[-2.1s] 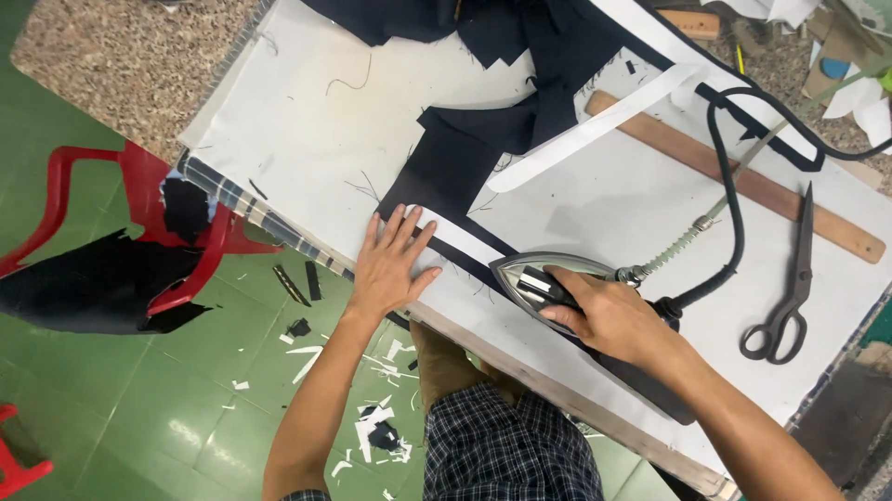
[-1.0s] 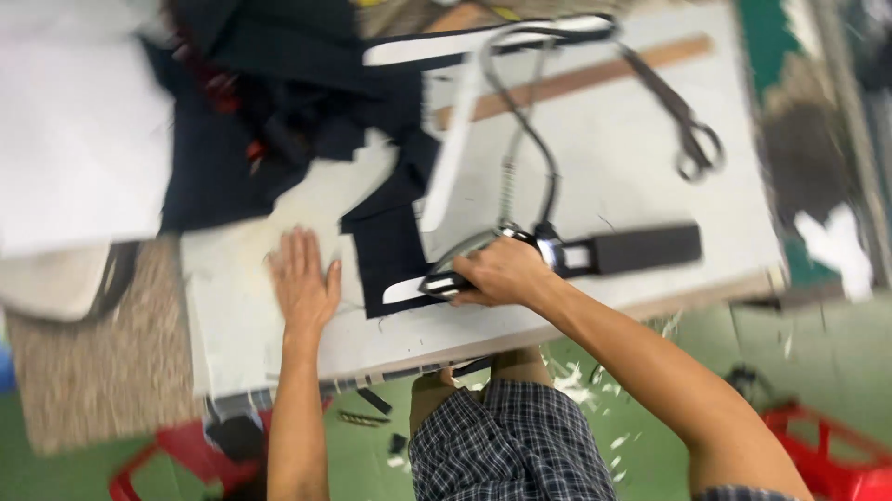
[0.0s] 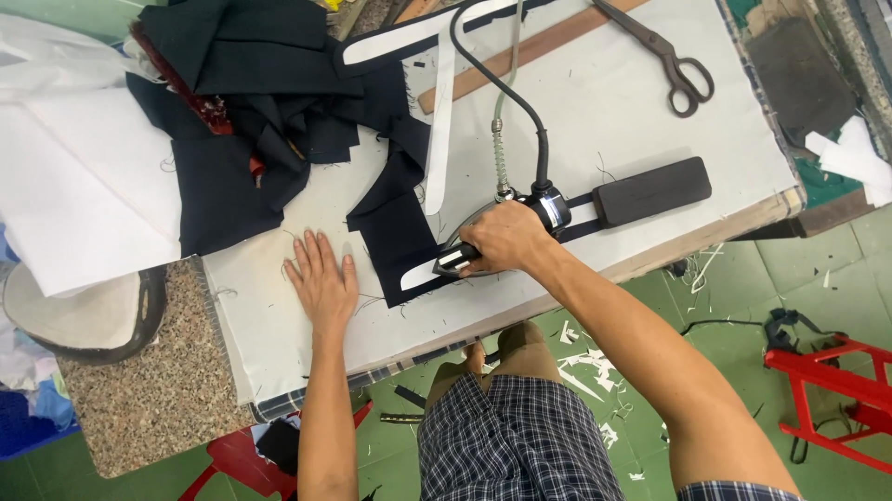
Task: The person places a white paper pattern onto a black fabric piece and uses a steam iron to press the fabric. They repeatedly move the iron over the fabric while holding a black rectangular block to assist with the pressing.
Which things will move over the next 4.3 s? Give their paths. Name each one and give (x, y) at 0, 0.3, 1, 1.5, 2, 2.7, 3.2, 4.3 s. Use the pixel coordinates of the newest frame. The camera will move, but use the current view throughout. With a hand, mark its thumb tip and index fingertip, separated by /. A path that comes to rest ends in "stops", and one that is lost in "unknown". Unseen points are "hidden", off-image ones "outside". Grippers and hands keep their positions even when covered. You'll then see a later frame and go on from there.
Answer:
steam iron: (502, 237) (499, 237) (497, 235) (498, 236) (503, 227) (551, 235) (574, 223) (495, 247)
black rectangular block: (652, 192) (652, 192) (652, 192) (652, 192) (652, 192) (683, 200) (694, 198) (638, 228)
long white paper pattern strip: (442, 114) (442, 114) (444, 77) (412, 91) stops
left hand: (348, 256)/(321, 236) (361, 236)/(314, 212) (435, 140)/(430, 140) (458, 210)/(448, 203) (691, 245)/(673, 244) (702, 205)/(676, 179) (710, 204)/(689, 159) (458, 317)/(426, 318)
right hand: (472, 273)/(478, 246) (473, 272)/(474, 247) (469, 280)/(477, 252) (467, 280)/(474, 249) (474, 263)/(456, 244) (526, 260)/(521, 233) (553, 243)/(549, 215) (477, 263)/(462, 233)

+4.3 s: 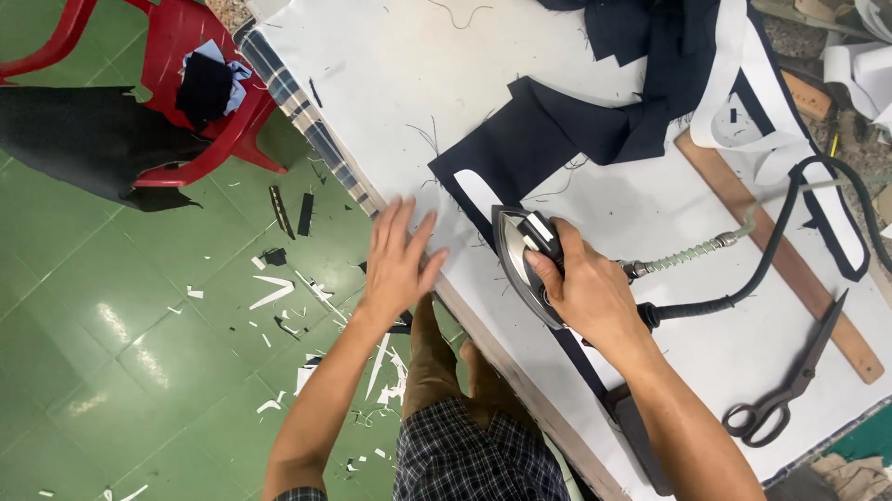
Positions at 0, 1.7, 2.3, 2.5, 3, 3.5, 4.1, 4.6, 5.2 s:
steam iron: (555, 273) (490, 201) (484, 203) (484, 201) (482, 201) (485, 203) (486, 201) (486, 199) (491, 191)
black rectangular block: (644, 438) (654, 443) (556, 313) (555, 317) (558, 316) (560, 317) (559, 320) (556, 324) (565, 316)
left hand: (449, 249)/(437, 211) (654, 405)/(633, 415) (594, 384)/(610, 331) (598, 373)/(597, 319) (597, 364)/(605, 314) (597, 360)/(605, 315) (574, 361)/(573, 316) (551, 351)/(549, 306) (554, 345)/(553, 302)
right hand: (531, 256)/(557, 226) (447, 161)/(481, 155) (444, 164)/(475, 158) (443, 168)/(475, 155) (441, 166)/(474, 153) (444, 164)/(477, 151) (450, 167)/(476, 144) (447, 165)/(473, 131) (450, 164)/(487, 151)

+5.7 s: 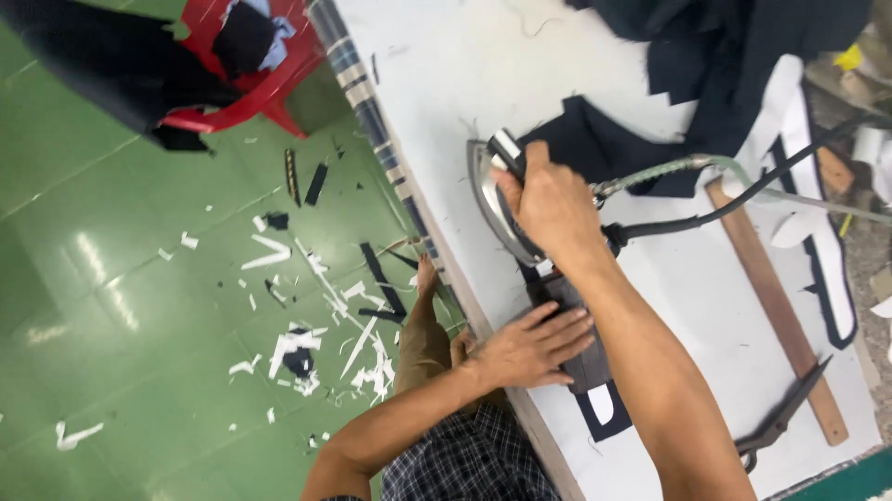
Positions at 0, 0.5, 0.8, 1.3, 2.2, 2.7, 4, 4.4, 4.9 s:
steam iron: (530, 206) (510, 153) (510, 153) (495, 134) stops
black rectangular block: (576, 334) (568, 326) (563, 321) (552, 287) (551, 283) (543, 269) stops
left hand: (581, 381)/(596, 337) (566, 358)/(598, 331) (554, 344)/(601, 321) (548, 321)/(589, 292) (540, 313)/(583, 283) (527, 287)/(576, 262) stops
right hand: (493, 176)/(529, 169) (470, 123)/(503, 126) (471, 121)/(502, 126) (456, 100)/(489, 107) (453, 94)/(487, 100) (450, 92)/(487, 101) (444, 97)/(487, 99) stops

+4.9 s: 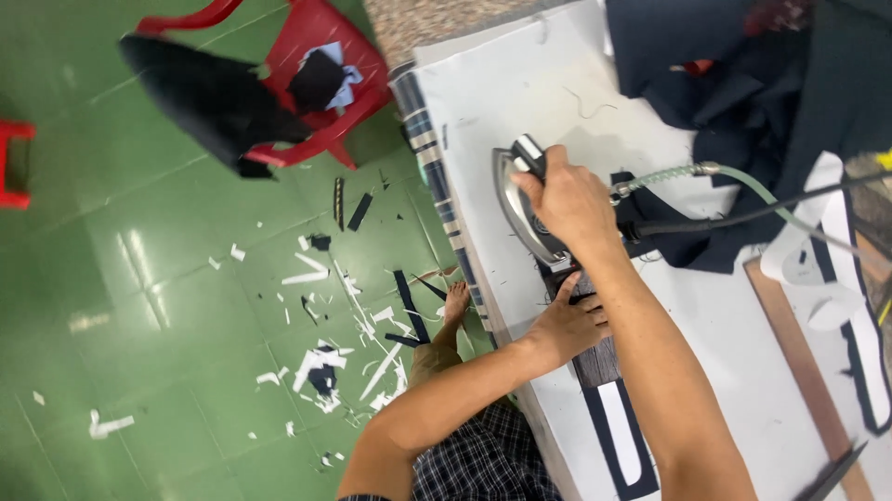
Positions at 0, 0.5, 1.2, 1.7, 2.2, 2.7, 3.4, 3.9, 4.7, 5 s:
steam iron: (552, 206) (566, 153) (631, 356) (640, 400) (640, 413) (636, 416) (640, 421) (636, 416) (649, 418) (645, 403)
black rectangular block: (588, 330) (582, 323) (530, 209) (529, 203) (539, 211) (537, 212) (521, 148) stops
left hand: (566, 338)/(613, 328) (569, 327)/(611, 313) (506, 222)/(559, 210) (509, 219)/(558, 202) (515, 230)/(570, 210) (516, 233)/(570, 209) (554, 339)/(580, 306) (556, 339)/(578, 305) (557, 334)/(574, 300) (560, 327)/(572, 290)
right hand: (511, 177)/(546, 178) (527, 132)/(561, 127) (582, 341)/(613, 335) (608, 382)/(631, 380) (610, 388)/(635, 388) (609, 391)/(630, 393) (611, 394)/(633, 393) (610, 391)/(632, 391) (618, 395)/(639, 374) (611, 389)/(634, 368)

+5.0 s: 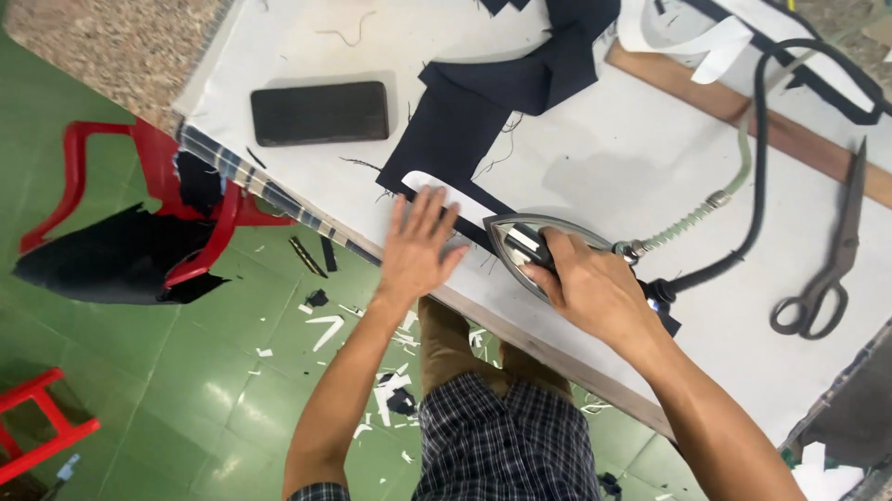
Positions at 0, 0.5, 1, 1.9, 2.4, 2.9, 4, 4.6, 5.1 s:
steam iron: (571, 264) (512, 228) (495, 218) (502, 218) (500, 218) (497, 222) (444, 195) stops
black rectangular block: (319, 113) (319, 113) (319, 113) (307, 104) (287, 104) (288, 100) (292, 108) (292, 106) (282, 273)
left hand: (472, 246)/(460, 204) (434, 224)/(419, 181) (423, 215)/(410, 177) (334, 129)/(280, 97) (309, 121)/(258, 99) (312, 122)/(258, 99) (315, 124)/(257, 100) (315, 134)/(256, 103) (249, 286)/(298, 247)
right hand: (529, 273)/(546, 237) (475, 232)/(504, 200) (465, 218)/(490, 187) (470, 215)/(505, 200) (468, 213)/(501, 197) (465, 219)/(497, 197) (404, 188)/(438, 169) (404, 188)/(439, 172) (401, 189)/(431, 175)

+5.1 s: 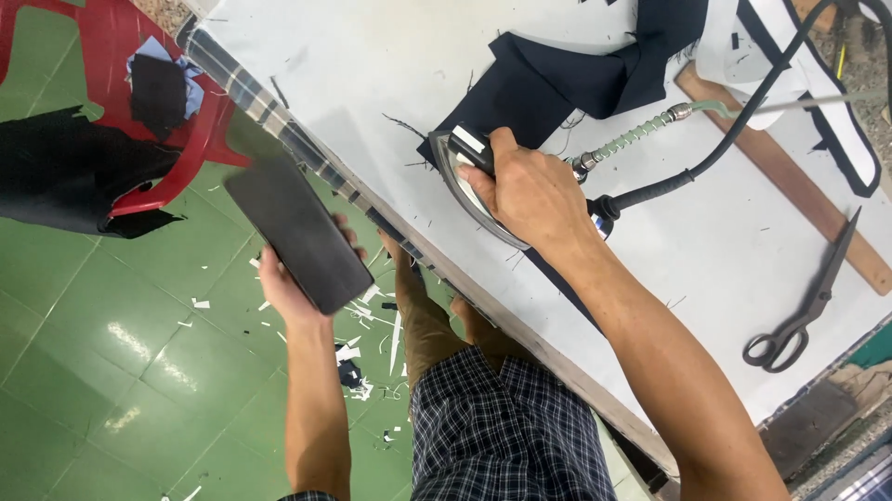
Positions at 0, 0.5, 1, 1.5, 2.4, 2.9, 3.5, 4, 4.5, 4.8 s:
steam iron: (510, 191) (509, 192) (508, 194) (510, 194) (676, 349) (705, 376) (703, 373) (667, 336) stops
black rectangular block: (298, 234) (331, 266) (326, 273) (326, 280) (518, 232) (508, 205) (462, 163) (461, 164) (449, 156) (451, 157)
left hand: (263, 243)/(321, 207) (299, 274)/(353, 249) (291, 282)/(349, 256) (290, 289)/(348, 262) (514, 265)/(559, 234) (485, 232)/(540, 193) (445, 199)/(495, 142) (443, 200)/(493, 142) (429, 195)/(475, 134) (431, 198)/(477, 136)
right hand: (467, 169)/(497, 160) (467, 174)/(499, 160) (467, 171)/(499, 160) (468, 174)/(500, 160) (633, 333)/(658, 321) (669, 363)/(683, 349) (665, 360)/(681, 342) (619, 320)/(640, 306) (618, 327)/(642, 312) (619, 327)/(643, 314)

